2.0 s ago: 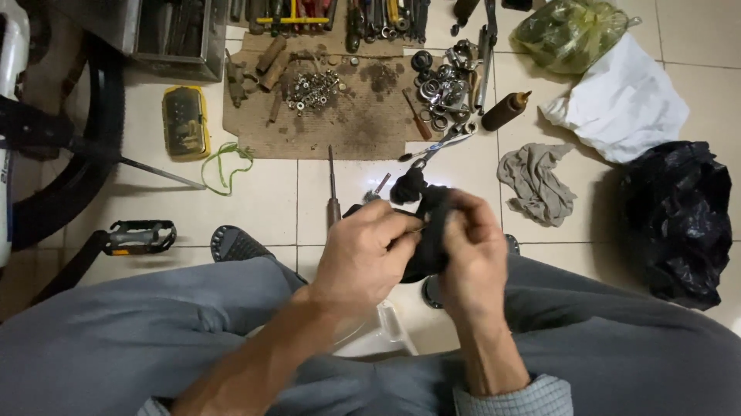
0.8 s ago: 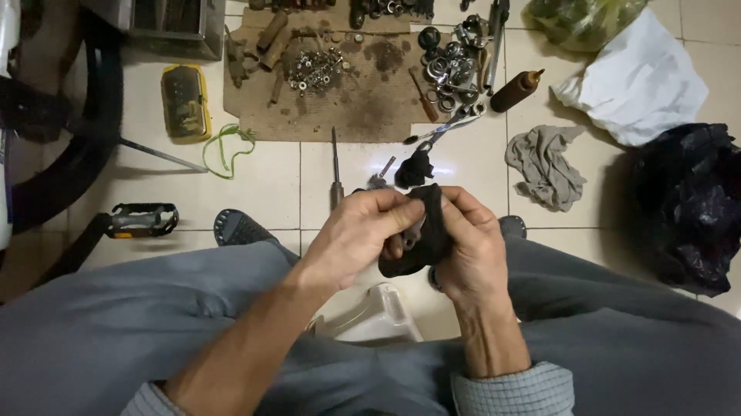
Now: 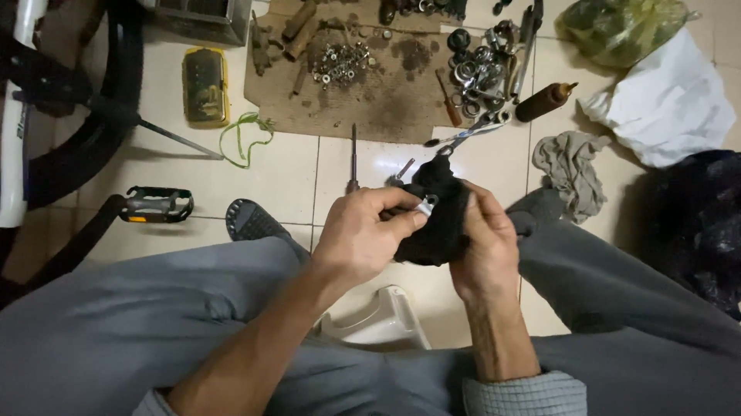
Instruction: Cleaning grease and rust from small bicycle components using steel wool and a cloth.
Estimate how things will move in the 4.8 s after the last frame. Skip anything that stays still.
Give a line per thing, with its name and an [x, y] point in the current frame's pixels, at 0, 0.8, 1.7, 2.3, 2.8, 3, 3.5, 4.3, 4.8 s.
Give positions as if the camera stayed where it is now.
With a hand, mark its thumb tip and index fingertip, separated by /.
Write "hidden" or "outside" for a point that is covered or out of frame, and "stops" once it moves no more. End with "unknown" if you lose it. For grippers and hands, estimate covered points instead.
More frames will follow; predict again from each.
large black cloth: [438, 229] [385, 250] [387, 258] [388, 249] [379, 268] [381, 266] [390, 259] [391, 276] [403, 245]
steel wool pad: [395, 183] [395, 183] [395, 183] [397, 196] [398, 212] [392, 217] [388, 207] [483, 153] [472, 163]
curved silver metal bracket: [425, 207] [377, 188] hidden hidden hidden hidden hidden hidden hidden
left hand: [417, 221]/[419, 211] [383, 185]/[379, 187] [374, 179]/[368, 186] [391, 192]/[379, 190] [383, 209]/[382, 206] [387, 217]/[379, 207] [392, 208]/[381, 201] [473, 149]/[450, 150] [448, 165]/[442, 162]
right hand: [467, 196]/[455, 195] [417, 252]/[417, 243] [420, 250]/[434, 254] [429, 250]/[422, 241] [388, 300]/[383, 302] [395, 300]/[388, 297] [411, 305]/[413, 309] [406, 315]/[401, 314] [429, 238]/[419, 235]

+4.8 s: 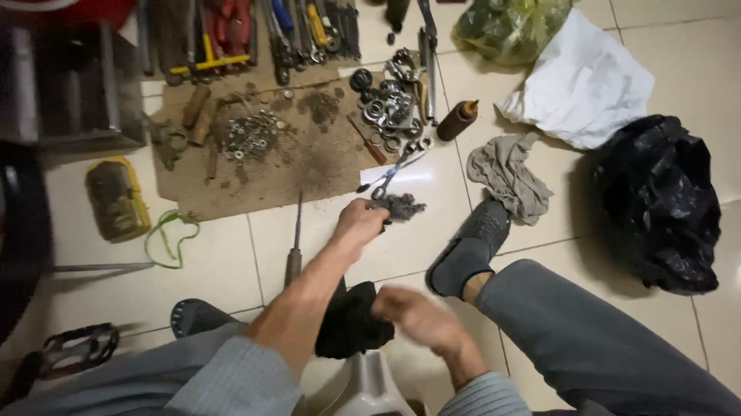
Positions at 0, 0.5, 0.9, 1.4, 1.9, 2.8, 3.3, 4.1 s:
large black cloth: [352, 324] [372, 288] [365, 332] [369, 314] [359, 336] [360, 322] [376, 308] [368, 321]
curved silver metal bracket: hidden hidden hidden [312, 284] [323, 336] hidden hidden hidden
left hand: [382, 216]/[377, 212] [361, 288]/[358, 267] [339, 298]/[333, 278] [321, 326]/[312, 277] [328, 362]/[329, 327] [317, 341]/[327, 330] [324, 341]/[332, 332] [319, 341]/[320, 341]
right hand: [377, 309]/[368, 303] [408, 261]/[393, 253] [374, 339]/[364, 315] [359, 332]/[362, 321] [343, 334]/[352, 359] [360, 310]/[359, 320] [370, 298]/[367, 297] [362, 322]/[359, 304]

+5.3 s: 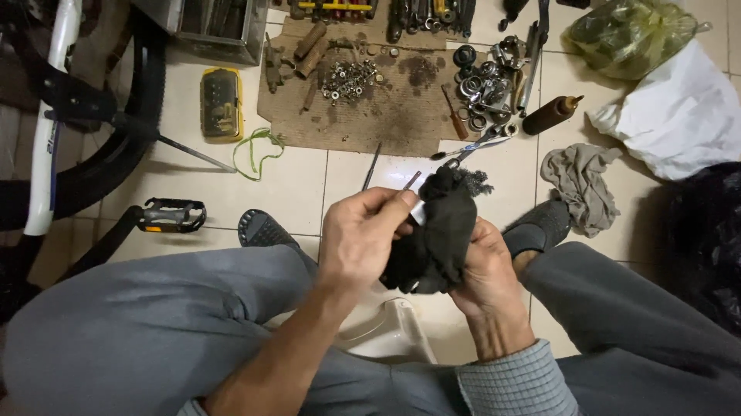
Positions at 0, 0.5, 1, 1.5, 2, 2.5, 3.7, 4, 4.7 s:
large black cloth: [438, 240] [448, 232] [441, 234] [436, 236] [432, 235] [462, 223] [453, 228] [442, 222] [415, 253]
curved silver metal bracket: [417, 211] [422, 212] [423, 215] [418, 211] [413, 208] [419, 224] [433, 239] [421, 247] [395, 229]
left hand: [412, 198]/[416, 206] [416, 201]/[426, 203] [418, 207]/[425, 211] [417, 207]/[421, 211] [405, 199]/[410, 208] [412, 211]/[422, 221] [424, 235]/[430, 245] [422, 235]/[426, 244] [398, 241]/[393, 234]
right hand: [440, 229]/[445, 239] [439, 221]/[447, 218] [435, 223]/[439, 221] [428, 227]/[434, 223] [424, 218]/[430, 215] [449, 219]/[450, 214] [453, 222]/[455, 232] [437, 220]/[444, 220] [415, 284]/[416, 281]

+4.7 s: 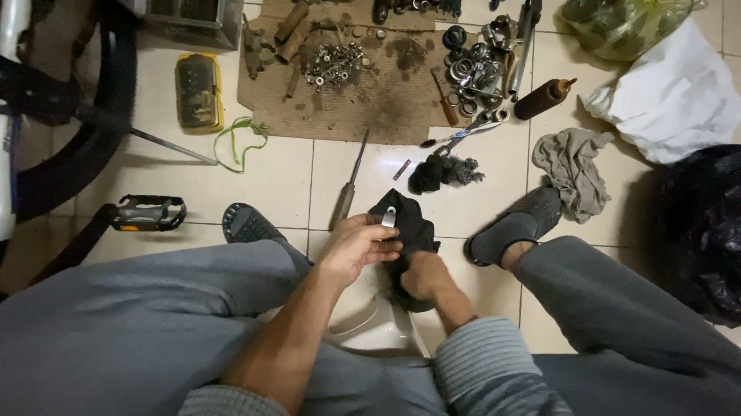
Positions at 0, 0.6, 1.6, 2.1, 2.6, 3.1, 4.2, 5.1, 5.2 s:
large black cloth: [410, 240] [407, 250] [415, 228] [425, 221] [435, 194] [452, 208] [473, 210] [416, 242] [416, 242]
curved silver metal bracket: [389, 218] [377, 221] hidden hidden hidden [370, 176] stops
flat metal strip: [402, 170] [402, 170] [400, 164] [417, 158] hidden hidden [461, 180] [409, 162] [408, 158]
left hand: [392, 231]/[387, 223] [376, 225]/[376, 224] [395, 179]/[386, 176] [415, 176]/[408, 173] [432, 183]/[440, 171] [439, 202]/[440, 188] [432, 190]/[439, 192] [393, 177]/[397, 176] [392, 177]/[396, 175]
right hand: [409, 272]/[410, 268] [404, 205]/[427, 211] [444, 212]/[437, 217] [457, 215]/[465, 200] [441, 182]/[463, 154] [482, 172]/[492, 167] [519, 182]/[513, 175] [434, 193]/[447, 197] [431, 186]/[447, 191]

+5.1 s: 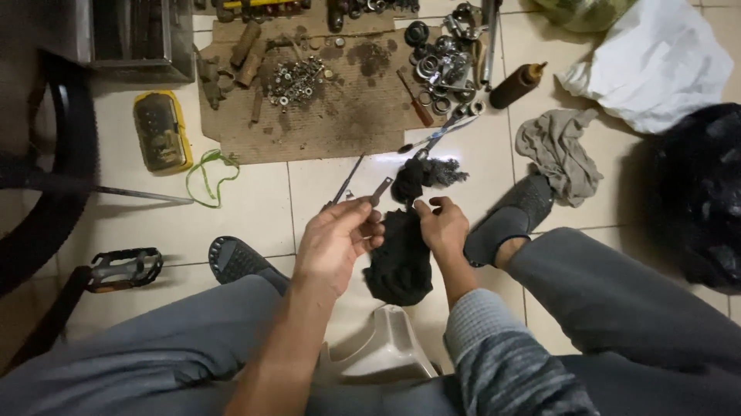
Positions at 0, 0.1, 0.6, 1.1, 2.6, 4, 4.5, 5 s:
small black rag: [410, 180] [410, 180] [410, 183] [387, 176] [386, 188] [408, 176] [455, 168] [472, 168]
flat metal strip: [380, 191] [379, 187] [378, 176] hidden hidden hidden [425, 186] [427, 183]
left hand: [367, 205]/[372, 202] [366, 205]/[371, 201] [365, 193]/[369, 188] [384, 195]/[389, 187] [394, 205]/[404, 195] [400, 204]/[408, 192] [408, 201]/[412, 195] [411, 204]/[419, 200]
right hand: [417, 205]/[432, 205] [414, 197]/[431, 198] [426, 178]/[422, 175] [397, 188]/[409, 168] [418, 168]/[417, 181] [420, 188]/[442, 157] [487, 170]/[500, 153] [483, 167]/[506, 142]

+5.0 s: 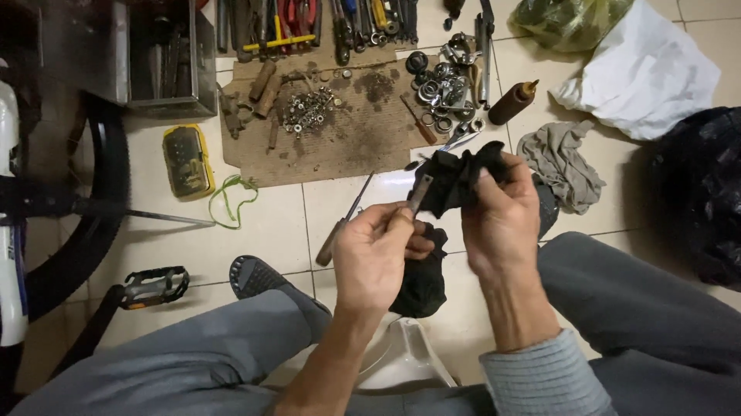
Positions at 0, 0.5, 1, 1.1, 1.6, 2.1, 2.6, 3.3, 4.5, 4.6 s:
small black rag: [459, 178] [440, 191] [439, 185] [466, 173] [433, 194] [435, 208] [407, 212] stops
flat metal strip: [419, 194] [417, 196] [414, 197] [412, 195] [409, 193] [406, 191] [388, 198] [366, 194] [340, 157] [339, 166]
dirty toothbrush: [438, 154] [438, 154] [438, 154] [438, 154] [438, 154] [438, 154] [438, 154] [437, 138] [364, 139] [355, 154]
left hand: [406, 214]/[413, 211] [416, 220]/[428, 216] [400, 217]/[412, 212] [398, 216]/[408, 210] [401, 218]/[413, 213] [392, 210]/[399, 206] [375, 215]/[379, 212] [361, 211]/[364, 209] [336, 175]/[338, 175] [336, 177]/[338, 176]
right hand: [467, 175]/[486, 152] [443, 185]/[452, 170] [443, 188]/[458, 164] [479, 174]/[495, 157] [420, 192]/[435, 169] [439, 192]/[446, 190] [454, 190]/[468, 192] [449, 151]/[452, 150] [391, 169]/[382, 149] [388, 182]/[377, 167]

